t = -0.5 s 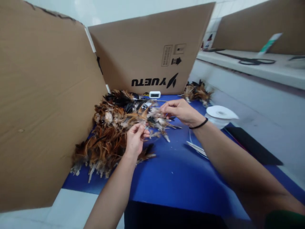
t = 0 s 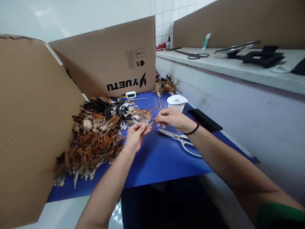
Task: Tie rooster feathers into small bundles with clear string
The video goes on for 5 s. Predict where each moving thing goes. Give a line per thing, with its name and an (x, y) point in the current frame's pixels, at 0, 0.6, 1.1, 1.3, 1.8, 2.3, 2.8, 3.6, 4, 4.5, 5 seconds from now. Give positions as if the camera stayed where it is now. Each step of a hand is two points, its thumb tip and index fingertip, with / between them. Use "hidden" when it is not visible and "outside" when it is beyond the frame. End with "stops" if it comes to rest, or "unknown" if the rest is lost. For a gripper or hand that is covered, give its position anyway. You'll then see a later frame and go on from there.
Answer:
small bunch of brown rooster feathers: (148, 117) (153, 118) (154, 121) (155, 121) (154, 121) (155, 121) (152, 120) (155, 123) (156, 125) (160, 124) (162, 126)
left hand: (148, 124)/(145, 126) (154, 125)/(152, 126) (155, 127)/(153, 129) (155, 127)/(153, 129) (156, 127)/(154, 130) (156, 128)/(154, 130) (153, 126)/(151, 129) (154, 128)/(152, 130) (155, 129)/(153, 131) (154, 129)/(155, 132) (157, 131)/(156, 135)
right hand: (155, 120)/(158, 122) (156, 124)/(158, 127) (158, 122)/(159, 123) (157, 122)/(159, 123) (156, 123)/(159, 124) (156, 124)/(159, 125) (155, 127)/(156, 126) (155, 129)/(155, 131) (155, 130)/(154, 130) (154, 131)/(156, 132) (155, 132)/(156, 133)

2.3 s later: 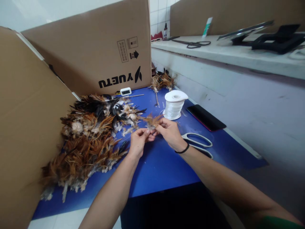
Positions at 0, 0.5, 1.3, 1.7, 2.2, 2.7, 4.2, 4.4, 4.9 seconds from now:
small bunch of brown rooster feathers: (151, 122) (148, 121) (151, 124) (152, 126) (157, 125) (159, 128) (158, 126) stops
left hand: (152, 130)/(151, 132) (149, 128)/(148, 130) (151, 131)/(148, 132) (151, 132)/(150, 133) (150, 131)/(152, 134) (154, 133)/(153, 137) (154, 134)/(155, 139) (153, 132)/(153, 135) (151, 133)/(153, 136)
right hand: (153, 125)/(156, 127) (151, 129)/(153, 128) (151, 131)/(151, 133) (152, 132)/(151, 132) (151, 133)/(153, 134) (151, 135)/(154, 135) (152, 135)/(153, 135) (151, 135)/(151, 132) (151, 136)/(151, 134)

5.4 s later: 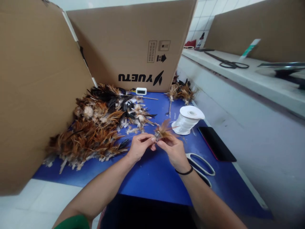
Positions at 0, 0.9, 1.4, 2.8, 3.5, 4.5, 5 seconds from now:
small bunch of brown rooster feathers: (162, 132) (94, 96) (84, 101) (87, 105) (103, 107) (105, 108) (106, 109)
left hand: (156, 138)/(157, 142) (103, 108)/(103, 110) (94, 111)/(94, 112) (96, 111)/(97, 111) (108, 114)/(106, 114) (109, 115)/(107, 115) (106, 114)/(105, 115)
right hand: (157, 142)/(157, 137) (153, 143)/(148, 141) (138, 138)/(134, 137) (117, 116)/(116, 117) (120, 112)/(117, 111) (117, 118)/(116, 120) (121, 115)/(120, 117)

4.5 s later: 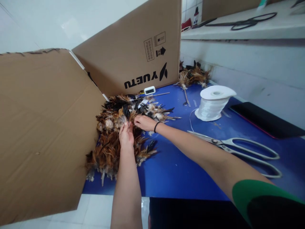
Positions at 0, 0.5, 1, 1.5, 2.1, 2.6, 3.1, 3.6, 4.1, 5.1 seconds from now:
small bunch of brown rooster feathers: (122, 118) (123, 118) (134, 114) (135, 116) (137, 116) (138, 116) stops
left hand: (127, 123)/(126, 123) (125, 123)/(124, 124) (137, 121)/(135, 121) (138, 122)/(137, 122) (140, 123)/(139, 122) (142, 122)/(142, 122) stops
right hand: (136, 123)/(135, 126) (139, 119)/(138, 121) (143, 118)/(142, 119) (144, 120)/(143, 118) (142, 118)/(143, 119) (143, 117)/(143, 118) (144, 117)/(144, 118) (144, 117)/(144, 119) (144, 118)/(144, 120) (144, 120)/(143, 121)

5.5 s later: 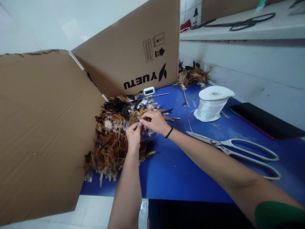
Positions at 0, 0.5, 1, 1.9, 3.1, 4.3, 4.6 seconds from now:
small bunch of brown rooster feathers: (139, 117) (138, 117) (137, 115) (126, 112) (127, 113) (129, 113) (133, 114)
left hand: (143, 122)/(143, 122) (144, 122)/(143, 122) (137, 121)/(136, 121) (130, 119)/(129, 121) (131, 120)/(129, 121) (132, 120)/(131, 121) (139, 121)/(137, 122)
right hand: (142, 121)/(141, 122) (143, 118)/(143, 120) (153, 122)/(151, 121) (145, 129)/(146, 127) (163, 110)/(160, 108) (152, 114)/(152, 115) (153, 111)/(155, 113)

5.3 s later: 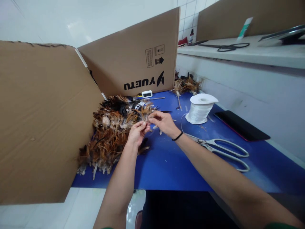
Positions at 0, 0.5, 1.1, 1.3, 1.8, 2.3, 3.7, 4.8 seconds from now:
small bunch of brown rooster feathers: (145, 115) (146, 116) (146, 116) (145, 115) (135, 113) (117, 109) (118, 115) (122, 116)
left hand: (148, 122)/(146, 123) (149, 123)/(147, 124) (148, 125)/(147, 125) (147, 124)/(146, 125) (138, 119)/(136, 122) (124, 116)/(123, 118) (123, 121)/(122, 121) (128, 121)/(126, 121)
right hand: (149, 119)/(149, 119) (149, 120)/(148, 121) (149, 122)/(149, 122) (149, 121)/(150, 119) (157, 131)/(154, 132) (143, 123)/(140, 123) (129, 119)/(128, 119) (128, 117)/(128, 119)

